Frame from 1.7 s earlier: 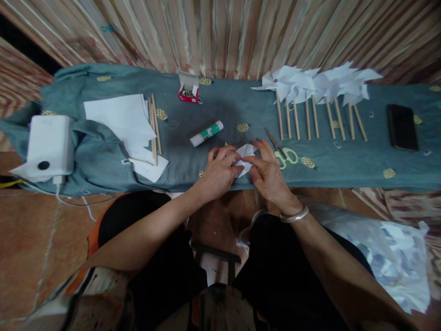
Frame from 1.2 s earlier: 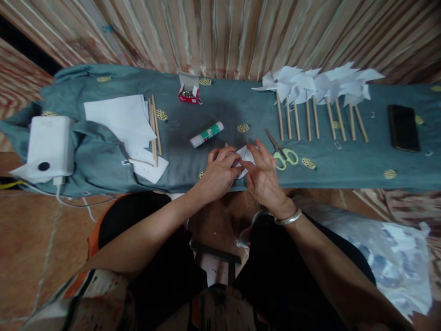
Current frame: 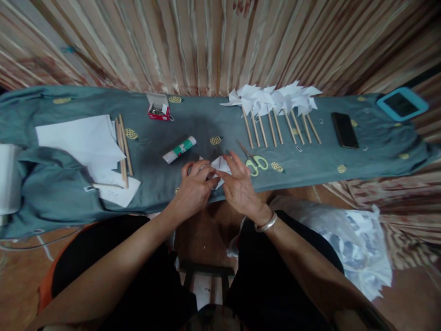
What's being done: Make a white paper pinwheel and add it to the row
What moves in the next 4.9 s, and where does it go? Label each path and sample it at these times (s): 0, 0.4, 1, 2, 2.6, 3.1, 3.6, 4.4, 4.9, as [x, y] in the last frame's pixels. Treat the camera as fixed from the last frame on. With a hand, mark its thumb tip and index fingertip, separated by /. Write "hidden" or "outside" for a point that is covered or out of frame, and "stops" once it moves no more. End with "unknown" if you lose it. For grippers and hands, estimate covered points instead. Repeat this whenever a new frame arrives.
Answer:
white paper pinwheel: [219, 169] [218, 170] [219, 171] [219, 171] [219, 171] [220, 165] [223, 160] [213, 166] [212, 165]
left hand: [211, 183]/[220, 182] [212, 183]/[220, 183] [213, 183]/[219, 183] [214, 184]/[220, 184] [210, 185]/[220, 183] [213, 172]/[200, 143] [214, 164]/[193, 139] [218, 166]/[205, 150] [214, 169]/[201, 151]
right hand: [226, 181]/[212, 172] [224, 181]/[214, 173] [228, 182]/[214, 174] [231, 181]/[219, 168] [226, 173]/[227, 155] [228, 165]/[233, 150] [233, 156]/[237, 145] [216, 168]/[221, 151] [213, 167]/[221, 151]

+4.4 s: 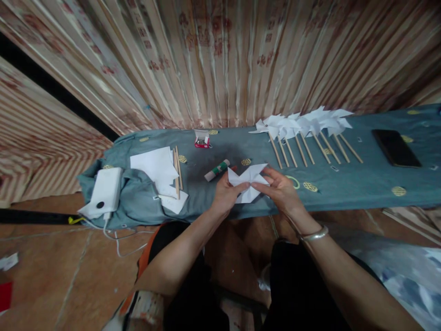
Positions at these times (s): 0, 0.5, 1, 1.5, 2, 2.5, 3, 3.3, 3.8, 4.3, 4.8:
white paper pinwheel: [248, 182] [247, 181] [244, 182] [248, 181] [249, 184] [246, 178] [234, 180] [232, 180] [227, 176] [180, 155] [154, 149]
left hand: [252, 182]/[240, 169] [249, 184]/[237, 170] [248, 184]/[235, 170] [212, 167]/[214, 164] [207, 174]/[208, 167] [221, 174]/[227, 177] [238, 183]/[233, 181] [237, 182]/[232, 180] [229, 177]/[226, 176] [181, 156]/[181, 159] [154, 150]/[155, 152]
right hand: [252, 183]/[254, 170] [249, 183]/[254, 170] [244, 184]/[248, 172] [250, 182]/[254, 173] [252, 185]/[255, 176] [249, 178]/[251, 170] [236, 180]/[239, 171] [233, 180]/[236, 172] [243, 167]/[242, 164] [211, 156]/[212, 161] [202, 141]/[200, 143]

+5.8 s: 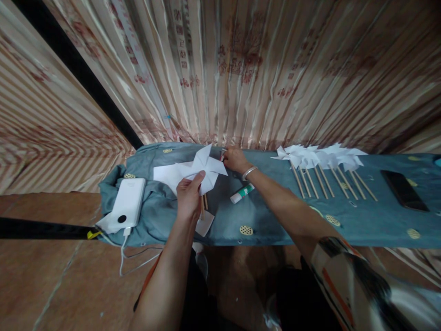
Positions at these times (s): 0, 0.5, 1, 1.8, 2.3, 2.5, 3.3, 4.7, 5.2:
white paper pinwheel: [205, 168] [212, 169] [250, 180] [275, 187] [273, 187] [274, 188] [273, 188] [293, 201] [295, 203]
small metal thumbtack: hidden hidden [269, 188] [278, 191] [276, 191] [276, 191] [278, 191] hidden hidden
left hand: [208, 171]/[205, 171] [218, 171]/[214, 170] [257, 183]/[249, 183] [280, 191]/[275, 188] [279, 191]/[273, 189] [280, 192]/[274, 188] [282, 193]/[275, 189] [299, 204]/[287, 200] [299, 206]/[288, 203]
right hand: [226, 160]/[224, 159] [234, 163]/[233, 166] [272, 191]/[271, 191] [282, 193]/[279, 193] [280, 194]/[277, 193] [280, 194]/[278, 194] [279, 193]/[279, 194] [301, 204]/[297, 200] [297, 207]/[296, 205]

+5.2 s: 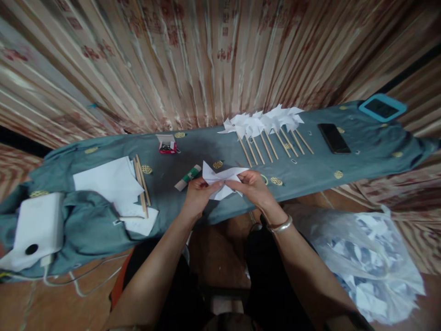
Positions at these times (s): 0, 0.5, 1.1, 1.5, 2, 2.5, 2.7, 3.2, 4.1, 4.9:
white paper pinwheel: [224, 181] [221, 181] [219, 182] [219, 181] [217, 182] [214, 182] [214, 183] [209, 186] [208, 184] [216, 183]
left hand: [227, 183]/[221, 181] [224, 183]/[219, 183] [223, 183]/[219, 184] [222, 183]/[218, 185] [219, 184]/[215, 182] [217, 184]/[213, 182] [217, 185]/[212, 181] [213, 188]/[209, 185] [172, 179]/[177, 176] [145, 188]/[142, 177]
right hand: [222, 186]/[226, 182] [219, 184]/[221, 181] [219, 185]/[220, 182] [219, 185]/[220, 183] [216, 184]/[218, 182] [214, 185]/[214, 184] [212, 186]/[213, 183] [208, 190]/[211, 184] [209, 185]/[212, 182] [217, 188]/[221, 183]

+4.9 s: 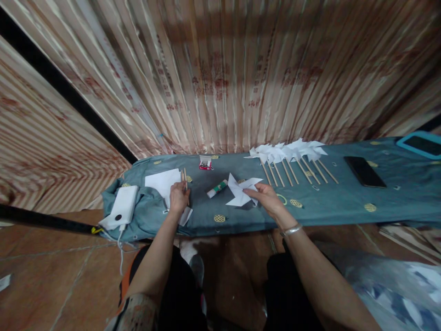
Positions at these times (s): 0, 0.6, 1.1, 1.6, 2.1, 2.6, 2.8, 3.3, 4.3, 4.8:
white paper pinwheel: [242, 189] [266, 193] [276, 181] [254, 179] [238, 198] [241, 226] [242, 227] [245, 217] [241, 218] [241, 219]
wooden stick: [186, 180] [190, 180] [194, 179] [186, 177] [215, 210] [231, 225] stops
left hand: [187, 190]/[187, 182] [189, 188]/[188, 183] [190, 184]/[190, 180] [186, 184]/[187, 182] [221, 217]/[226, 220] [234, 233]/[235, 243] [234, 234]/[234, 243] [234, 236]/[236, 240] stops
right hand: [242, 192]/[245, 190] [268, 194]/[266, 192] [277, 184]/[276, 182] [254, 180]/[257, 179] [240, 201]/[241, 199] [245, 225]/[244, 228] [247, 224]/[244, 227] [249, 216]/[244, 218] stops

